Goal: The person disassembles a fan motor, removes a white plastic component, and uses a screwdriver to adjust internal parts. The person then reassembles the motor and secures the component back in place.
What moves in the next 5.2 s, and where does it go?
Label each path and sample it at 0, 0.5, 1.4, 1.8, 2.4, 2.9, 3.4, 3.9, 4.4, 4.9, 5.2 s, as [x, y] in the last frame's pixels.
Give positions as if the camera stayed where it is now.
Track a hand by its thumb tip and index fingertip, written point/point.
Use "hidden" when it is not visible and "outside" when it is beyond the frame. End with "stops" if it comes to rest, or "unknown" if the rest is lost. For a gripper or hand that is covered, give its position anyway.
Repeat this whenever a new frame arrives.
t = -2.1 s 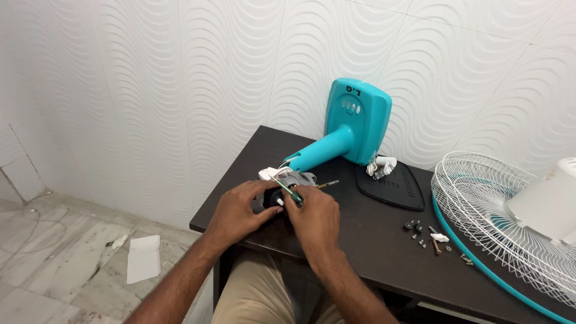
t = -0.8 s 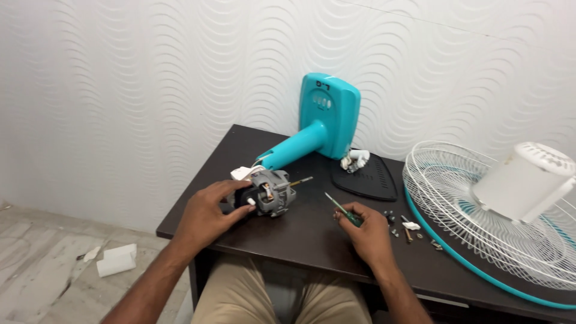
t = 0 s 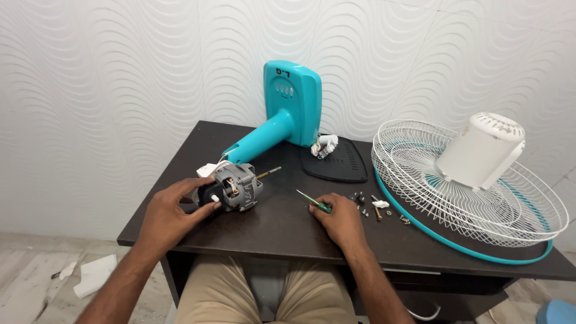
green-handled screwdriver: [316, 202] [335, 190] [254, 225] [252, 225] [251, 225] [246, 227] [229, 219] [230, 220] [233, 221] [227, 219] [239, 224]
white plastic gear shaft: [214, 198] [215, 196] [226, 198] stops
small black gearbox cover: [210, 195] [211, 196] [222, 200] stops
left hand: [219, 207]/[213, 178] [209, 215]/[220, 179] [218, 216]/[226, 182] [219, 216]/[227, 182] [216, 214]/[227, 182] [215, 213]/[228, 183] [213, 210]/[227, 181] [214, 213]/[228, 184] [215, 214]/[227, 184] [214, 212]/[227, 183] [218, 218]/[230, 181]
right hand: [311, 208]/[317, 203] [325, 192]/[329, 181] [251, 225]/[246, 220] [249, 231]/[246, 220] [249, 229]/[245, 219] [244, 235]/[240, 227] [261, 243]/[236, 217] [243, 232]/[237, 216] [240, 225]/[240, 215] [253, 245]/[235, 216] [244, 233]/[242, 218]

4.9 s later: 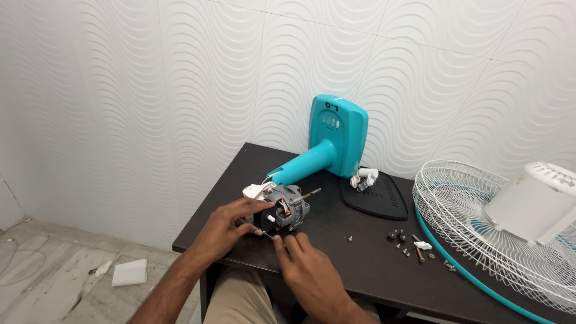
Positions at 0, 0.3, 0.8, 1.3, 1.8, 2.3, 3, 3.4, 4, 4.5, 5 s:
green-handled screwdriver: [270, 237] [280, 242] [274, 236] [284, 245] [275, 234] [281, 238] [270, 238] [298, 246] [291, 249] [288, 245] [276, 238]
left hand: [258, 228]/[274, 202] [261, 234]/[276, 200] [258, 229]/[274, 201] [264, 234]/[275, 201] [265, 236]/[275, 202] [262, 232]/[262, 198] [257, 227]/[262, 201] [267, 237]/[264, 202] stops
right hand: [292, 265]/[278, 235] [284, 252]/[284, 237] [294, 258]/[284, 231] [287, 254]/[284, 241] [297, 248]/[284, 227] [268, 237]/[275, 230] [268, 242]/[271, 232] [300, 255]/[301, 252] [290, 251]/[284, 242] [291, 248]/[284, 246] [295, 260]/[284, 236]

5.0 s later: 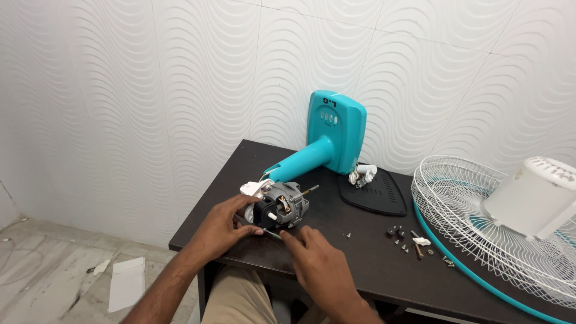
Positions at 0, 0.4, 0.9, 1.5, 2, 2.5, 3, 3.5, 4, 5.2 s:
green-handled screwdriver: [275, 235] [293, 229] [270, 231] [270, 231] [270, 233] [332, 237] [371, 233] [357, 234] [362, 232] [300, 220]
left hand: [263, 234]/[261, 200] [262, 231]/[262, 197] [252, 222]/[254, 202] [253, 222]/[255, 201] [253, 221]/[256, 201] [250, 224]/[251, 202] [249, 227]/[251, 204] [248, 227]/[249, 205] [253, 227]/[252, 202] [266, 238]/[269, 197]
right hand: [294, 257]/[282, 233] [282, 230]/[293, 244] [266, 233]/[271, 230] [262, 232]/[271, 228] [267, 233]/[273, 232] [326, 238]/[332, 236] [362, 238]/[366, 239] [352, 239]/[354, 235] [354, 239]/[357, 232] [276, 232]/[285, 216]

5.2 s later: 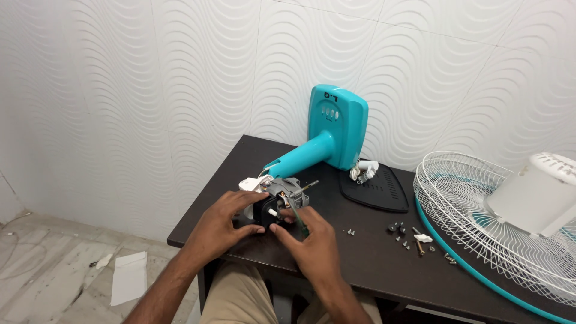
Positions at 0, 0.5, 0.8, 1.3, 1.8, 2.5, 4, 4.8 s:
green-handled screwdriver: [298, 217] [288, 217] [295, 217] [328, 222] [331, 225] [332, 229] [395, 241] [401, 244]
white plastic gear shaft: [273, 212] [273, 213] [270, 210] [288, 214] [289, 220] [289, 225] [351, 252] [347, 251]
small black gearbox cover: [269, 214] [268, 214] [274, 216] [294, 217] [297, 227] [310, 227] [381, 271] [375, 268]
left hand: [264, 235]/[267, 193] [264, 238]/[268, 192] [265, 237]/[266, 189] [265, 241]/[265, 188] [277, 241]/[276, 209] [288, 237]/[287, 216] [349, 268]/[351, 234] [260, 213]/[250, 198]
right hand: [274, 229]/[283, 212] [271, 217]/[277, 212] [278, 220]/[283, 213] [303, 221]/[305, 218] [305, 226]/[306, 222] [305, 241]/[316, 222] [378, 248]/[377, 241] [387, 240]/[386, 241]

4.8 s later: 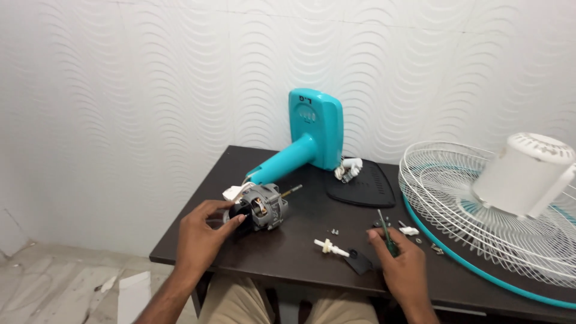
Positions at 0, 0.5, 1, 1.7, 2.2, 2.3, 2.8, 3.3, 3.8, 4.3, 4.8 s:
green-handled screwdriver: [387, 236] [382, 237] [383, 235] [382, 237] [371, 151] [360, 119] [350, 111] [358, 114] [343, 120] [467, 167] hidden
grey metal fan motor: [259, 209] [244, 210] [245, 211] [249, 211] [246, 210] [242, 210] [210, 210] [209, 207] [210, 205] [210, 204] [217, 216]
teal fan base with neck: [307, 145] [307, 145] [307, 145] [307, 145] [307, 145] [307, 145] [306, 147] [312, 146] [306, 147] [326, 146] [326, 146]
left hand: [242, 220]/[232, 205] [215, 209]/[217, 203] [204, 208]/[213, 204] [235, 233]/[224, 207] [221, 211]/[218, 200] [216, 207]/[217, 197] [186, 198]/[197, 192] [185, 198]/[194, 191] [186, 199]/[189, 192] [177, 205]/[179, 187] [260, 233]/[261, 221]
right hand: [372, 233]/[373, 234] [368, 234]/[369, 236] [370, 233]/[372, 237] [369, 236]/[373, 237] [339, 167]/[366, 165] [326, 140]/[357, 133] [335, 135]/[350, 125] [339, 136]/[355, 129] [323, 138]/[341, 137] [443, 174]/[432, 177] [441, 323]/[446, 308]

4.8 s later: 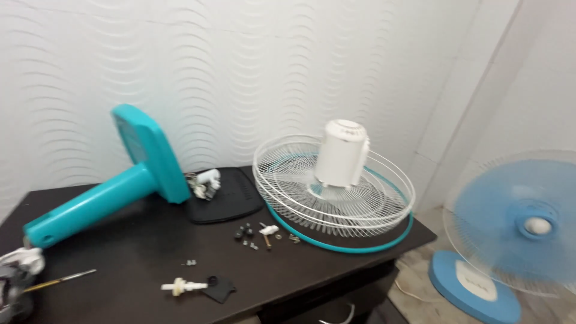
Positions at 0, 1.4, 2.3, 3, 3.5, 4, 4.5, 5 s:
grey metal fan motor: [9, 293] [9, 293] [9, 293] [9, 293] [9, 293] [9, 293] [9, 293] outside
left hand: [129, 277]/[129, 261] [136, 211]/[181, 195] [152, 263]/[136, 221] [117, 277]/[103, 242] [59, 297]/[43, 274] [99, 278]/[89, 261] [118, 240]/[115, 227] outside
right hand: [326, 294]/[329, 279] [252, 199]/[244, 174] [174, 296]/[193, 234] [156, 318]/[155, 282] [163, 303]/[158, 288] [187, 280]/[187, 270] [202, 247]/[199, 235] [236, 235]/[236, 223]

